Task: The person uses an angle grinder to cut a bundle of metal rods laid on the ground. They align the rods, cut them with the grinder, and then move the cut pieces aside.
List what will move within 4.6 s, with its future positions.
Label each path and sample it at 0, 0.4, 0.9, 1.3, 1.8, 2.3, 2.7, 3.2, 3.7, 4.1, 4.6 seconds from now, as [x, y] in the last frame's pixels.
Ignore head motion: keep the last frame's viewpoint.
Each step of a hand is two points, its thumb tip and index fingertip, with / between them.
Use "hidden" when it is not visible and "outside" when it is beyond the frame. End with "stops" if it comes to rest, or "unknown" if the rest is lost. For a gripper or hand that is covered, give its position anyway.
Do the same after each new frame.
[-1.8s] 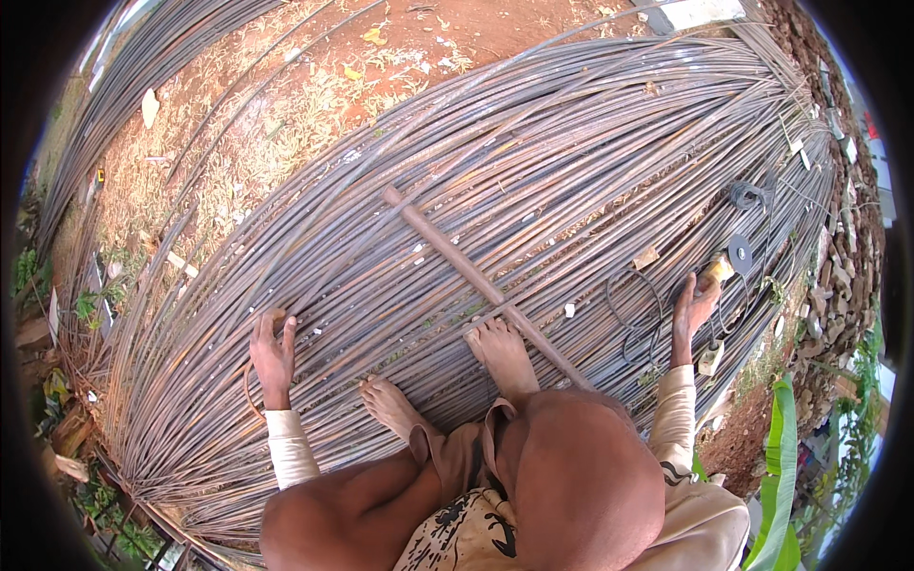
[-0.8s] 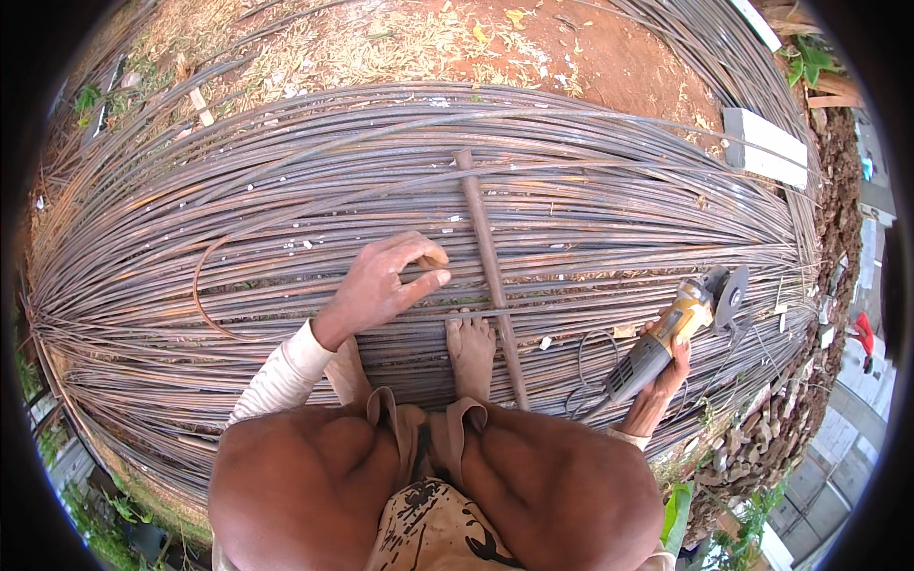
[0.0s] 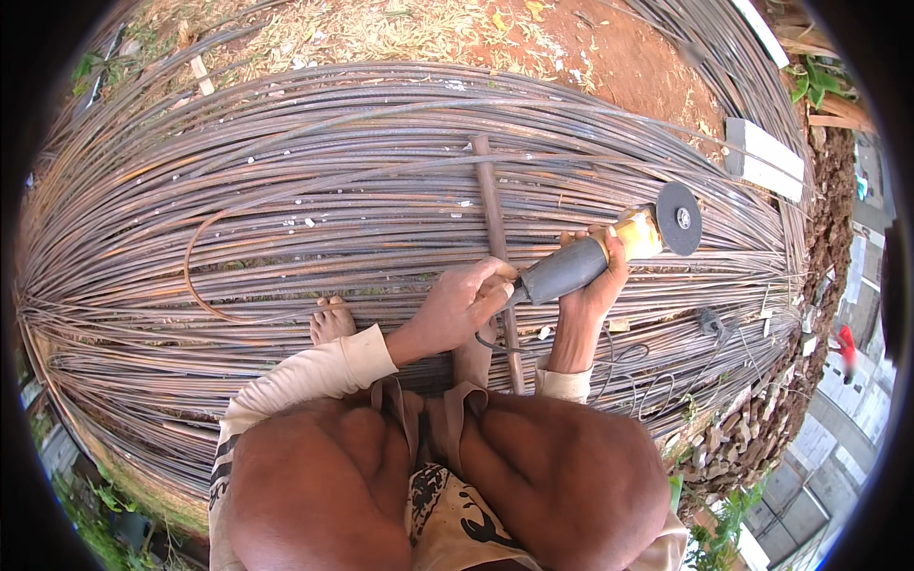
yellow and grey angle grinder: [606, 250] [612, 250] [638, 262] [641, 262] [610, 257] [599, 253] [605, 256] [581, 233] [579, 224] stops
left hand: [512, 291]/[515, 279] [506, 303]/[501, 278] [487, 296]/[489, 280] [488, 287]/[491, 270] [499, 303]/[498, 281] [510, 323]/[504, 296] [436, 168]/[418, 148] [441, 171]/[426, 157] stops
right hand: [612, 231]/[604, 227] [603, 240]/[588, 237] [580, 231]/[577, 231] [589, 232]/[588, 229] [591, 243]/[582, 238] [586, 244]/[582, 238] [586, 269]/[604, 244] [574, 253]/[593, 222] [573, 247]/[591, 216] [574, 244]/[592, 216] [572, 237]/[590, 210]

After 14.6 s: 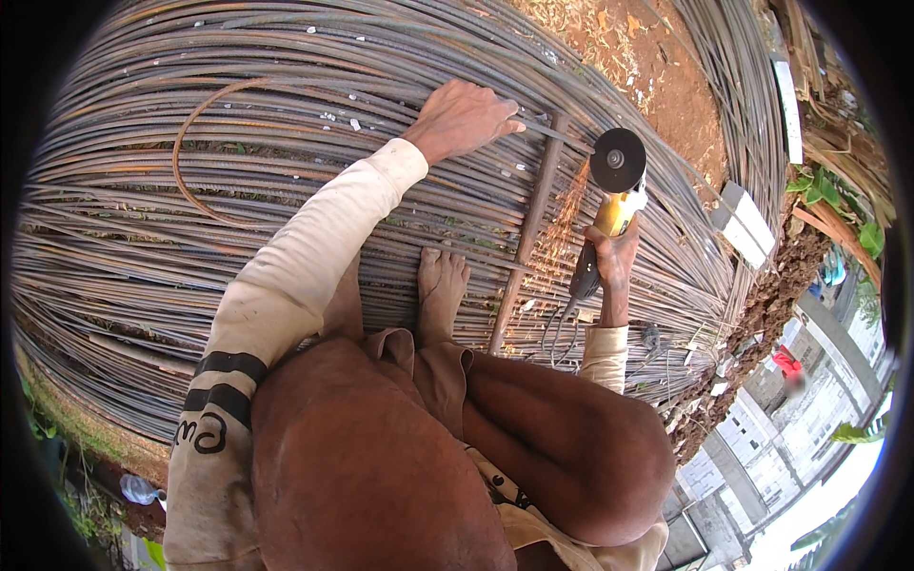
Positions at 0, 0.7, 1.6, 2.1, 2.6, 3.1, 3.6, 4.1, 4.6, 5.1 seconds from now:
yellow and grey angle grinder: [610, 220] [594, 294] [570, 336] stops
left hand: [520, 129]/[506, 109] [512, 141]/[507, 113] [491, 269]/[478, 251] stops
right hand: [590, 228]/[608, 212] [574, 301]/[596, 282] [554, 343]/[577, 325] [554, 342]/[576, 324] [551, 344]/[574, 326] [550, 342]/[574, 324] [551, 340]/[574, 322] [551, 340]/[575, 321] [548, 337]/[573, 320] [547, 342]/[568, 327]

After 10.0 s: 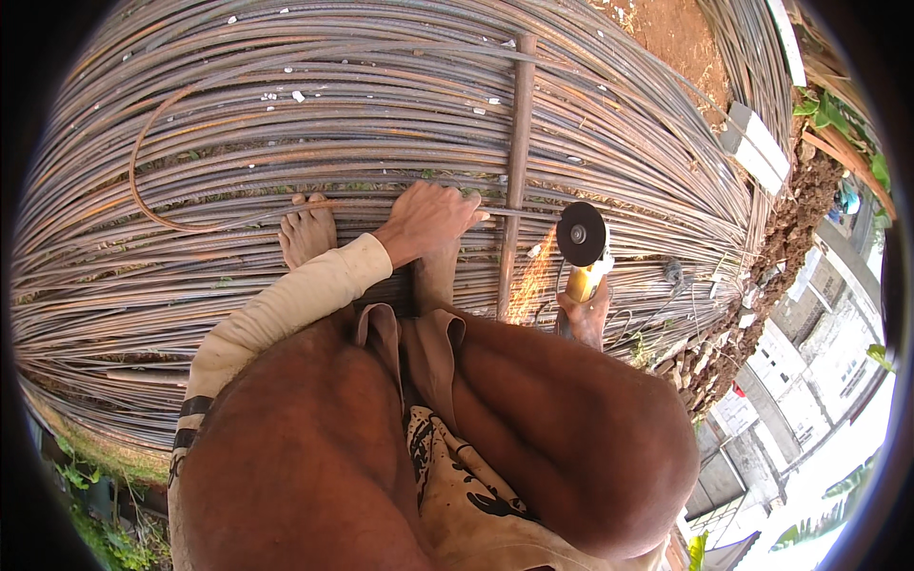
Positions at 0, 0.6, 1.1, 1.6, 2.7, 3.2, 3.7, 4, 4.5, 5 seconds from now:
yellow and grey angle grinder: [580, 284] [582, 273] [583, 281] [604, 286] [637, 255] [611, 374] [526, 357] [531, 348] stops
left hand: [480, 218]/[460, 207] [481, 217]/[460, 205] [483, 217]/[458, 207] [502, 225]/[495, 195] [516, 242]/[519, 217] [419, 141]/[416, 129] [419, 140]/[411, 129] [404, 144]/[401, 134] [396, 143]/[396, 132] [399, 152]/[396, 143]
right hand: [563, 292]/[585, 272] [562, 283]/[587, 261] [562, 291]/[586, 269] [589, 287]/[599, 273] [640, 245]/[639, 235] [622, 365]/[619, 362] [527, 351]/[521, 353] [533, 343]/[525, 343] [533, 334]/[522, 338] [538, 334]/[528, 334]

